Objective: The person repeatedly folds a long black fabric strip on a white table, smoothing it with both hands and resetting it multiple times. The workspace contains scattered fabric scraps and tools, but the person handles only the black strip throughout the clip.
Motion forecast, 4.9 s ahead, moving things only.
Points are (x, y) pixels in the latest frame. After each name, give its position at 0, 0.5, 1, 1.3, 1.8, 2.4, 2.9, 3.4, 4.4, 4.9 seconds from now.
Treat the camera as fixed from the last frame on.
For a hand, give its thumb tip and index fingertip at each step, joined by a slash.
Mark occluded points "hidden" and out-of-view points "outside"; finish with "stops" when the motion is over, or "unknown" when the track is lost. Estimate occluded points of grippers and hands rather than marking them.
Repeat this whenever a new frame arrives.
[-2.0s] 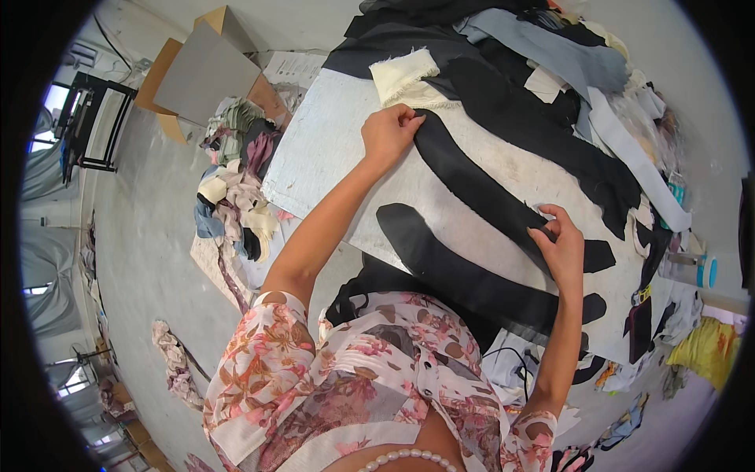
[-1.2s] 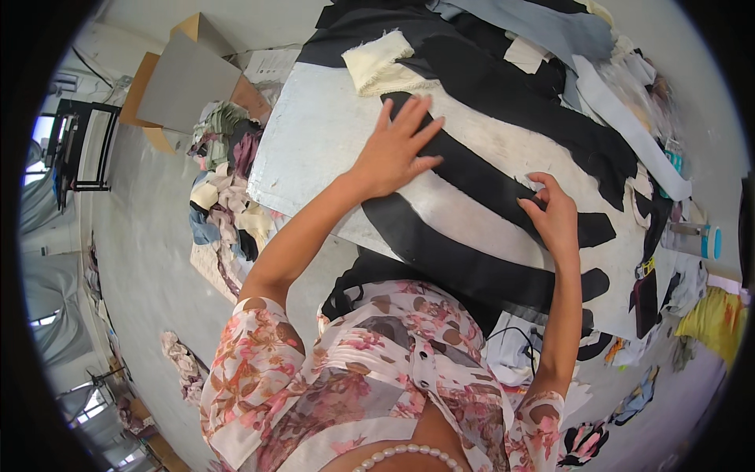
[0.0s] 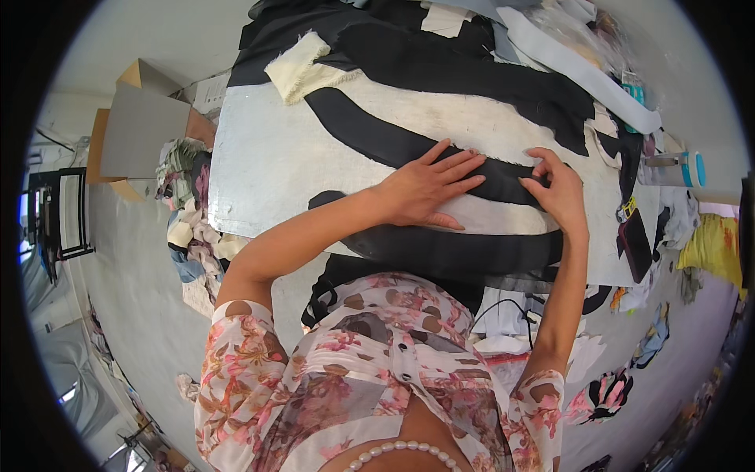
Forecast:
sheer black fabric strip: (415, 150) (426, 159) (429, 160) (429, 160) (434, 163) stops
black fabric strip: (462, 68) (462, 68) (462, 68) (462, 68) (462, 68) (488, 78) (447, 71) (468, 68) (483, 45) (540, 52)
left hand: (460, 230)/(480, 177) (488, 243)/(511, 190) (485, 245)/(514, 191) (488, 245)/(511, 192) (500, 245)/(520, 195) (410, 173)/(411, 160) (379, 71)/(368, 54) (407, 18)/(406, 27) (433, 31)/(455, 56) (485, 2)/outside
right hand: (525, 182)/(530, 154) (552, 186)/(559, 159) (561, 177)/(575, 157) (564, 175)/(579, 160) (578, 144)/(575, 148) (391, 48)/(398, 45) (399, 20)/(402, 17) (435, 29)/(430, 11) outside (583, 90)/(583, 73)

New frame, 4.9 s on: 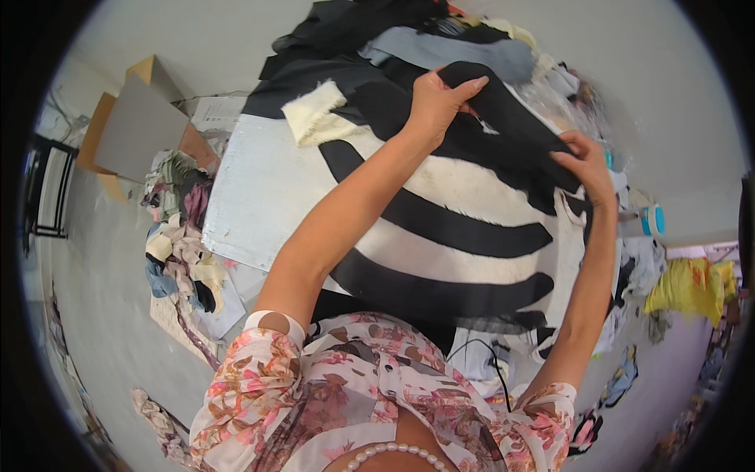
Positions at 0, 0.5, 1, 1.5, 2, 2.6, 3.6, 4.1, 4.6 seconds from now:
black fabric strip: (521, 124) (444, 232) (399, 209) (397, 209) (407, 212) (410, 212) (420, 216) (413, 207) (417, 210)
left hand: (484, 82)/(477, 76) (376, 171)/(375, 166) (335, 148)/(330, 149) (336, 146)/(326, 140) (363, 198)/(363, 158) (384, 229)/(385, 176) (414, 257)/(430, 211) (434, 276)/(456, 232) (464, 284)/(486, 238)
right hand: (554, 157)/(556, 142) (491, 269)/(498, 245) (433, 238)/(442, 220) (426, 234)/(436, 216) (438, 227)/(445, 209) (447, 219)/(455, 201) (455, 227)/(464, 205) (478, 234)/(486, 212) (495, 237)/(504, 216)

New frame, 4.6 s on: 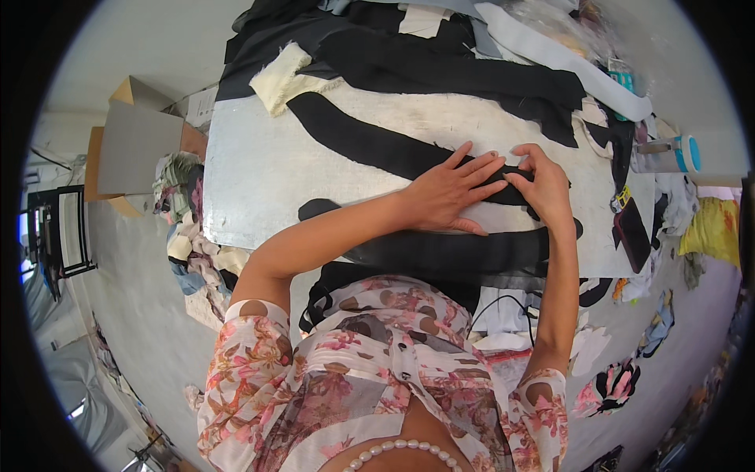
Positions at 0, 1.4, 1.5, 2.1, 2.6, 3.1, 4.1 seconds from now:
black fabric strip: (415, 158) (421, 178) (421, 178) (371, 200) stops
sheer black fabric strip: (425, 253) (425, 253) (425, 253) (415, 263) (416, 249) (413, 260) (415, 210)
left hand: (481, 235)/(500, 181) (540, 242)/(545, 187) (544, 240)/(546, 184) (325, 208)/(324, 185) (340, 217)/(324, 182) (338, 216)/(324, 181) (349, 240)/(352, 218)
right hand: (513, 179)/(519, 154) (580, 157)/(575, 157) (584, 155)/(581, 155) (364, 227)/(366, 224) (392, 198)/(390, 195) (367, 217)/(368, 216) (428, 208)/(422, 205)

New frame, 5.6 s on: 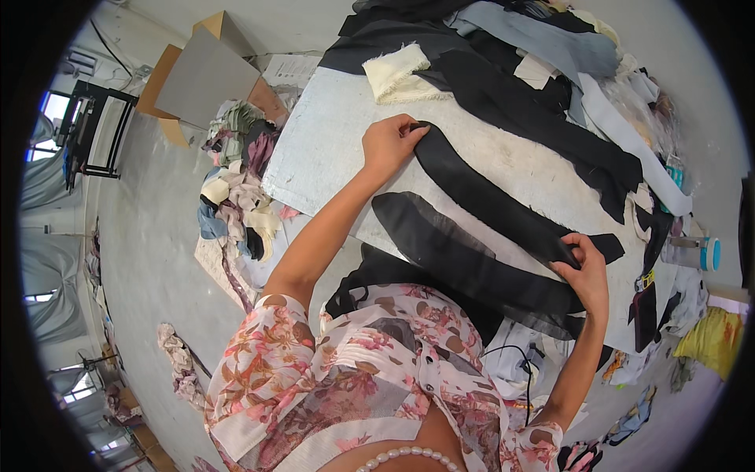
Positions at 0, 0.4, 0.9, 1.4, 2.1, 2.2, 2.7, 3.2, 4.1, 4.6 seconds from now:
sheer black fabric strip: (486, 203) (489, 203) (490, 196) (487, 195) (489, 198) (490, 198) (501, 209) (487, 192) stops
left hand: (425, 129)/(412, 129) (428, 134)/(416, 115) (437, 176)/(445, 139) (428, 173)/(440, 139) (448, 221)/(469, 178) (446, 215)/(466, 176) (474, 240)/(501, 205) (509, 267)/(539, 230) unknown
right hand: (554, 267)/(564, 242) (554, 262)/(564, 238) (554, 245)/(563, 223) (544, 261)/(553, 231) (551, 247)/(565, 213) (552, 244)/(565, 211) (558, 245)/(571, 213) (575, 251)/(590, 220) (590, 252)/(604, 235) (594, 248)/(610, 235)

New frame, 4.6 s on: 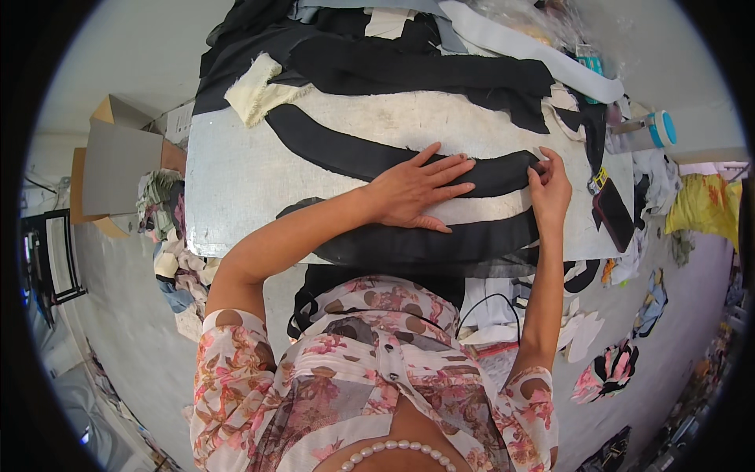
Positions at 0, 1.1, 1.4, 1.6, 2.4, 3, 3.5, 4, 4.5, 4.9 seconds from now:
sheer black fabric strip: (392, 162) (414, 168) (414, 168) (413, 169) (406, 169) (392, 161) (393, 164) (383, 158) stops
right hand: (529, 169)/(541, 149) (539, 131)/(539, 129) (553, 163)/(556, 159) (540, 167)/(547, 161) (546, 159)/(553, 159) (516, 158)/(520, 150) (495, 156)/(497, 145) (389, 180)/(390, 176) (389, 183)/(388, 176) (401, 178)/(399, 165)

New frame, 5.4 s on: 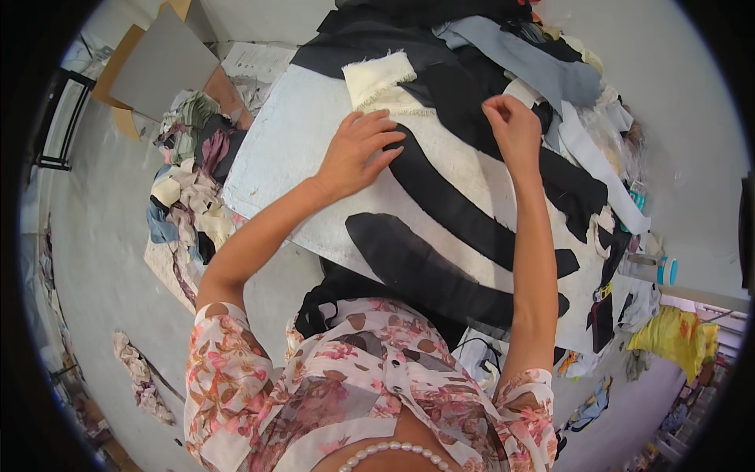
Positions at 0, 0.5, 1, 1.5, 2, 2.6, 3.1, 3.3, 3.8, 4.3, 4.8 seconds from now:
black fabric strip: (543, 165) (532, 153) (521, 152) (541, 197) (445, 212) (445, 210) (450, 212) (451, 207) (455, 208) (465, 216) (467, 218)
left hand: (393, 153)/(401, 135) (421, 106)/(430, 110) (478, 79)/(484, 88) (486, 130)/(475, 132) (387, 133)/(381, 140) (379, 128)/(369, 129) (408, 191)/(421, 155) (405, 187)/(418, 147) (419, 217)/(438, 171) (441, 245)/(465, 201) (447, 242)/(465, 201)
right hand: (483, 107)/(487, 107) (469, 85)/(470, 84) (497, 115)/(491, 91) (598, 283)/(611, 276) (495, 262)/(507, 253) (489, 244)/(501, 235) (489, 244)/(501, 232) (492, 240)/(505, 227) (498, 238)/(513, 224) (515, 245)/(528, 230) (511, 250)/(525, 234)

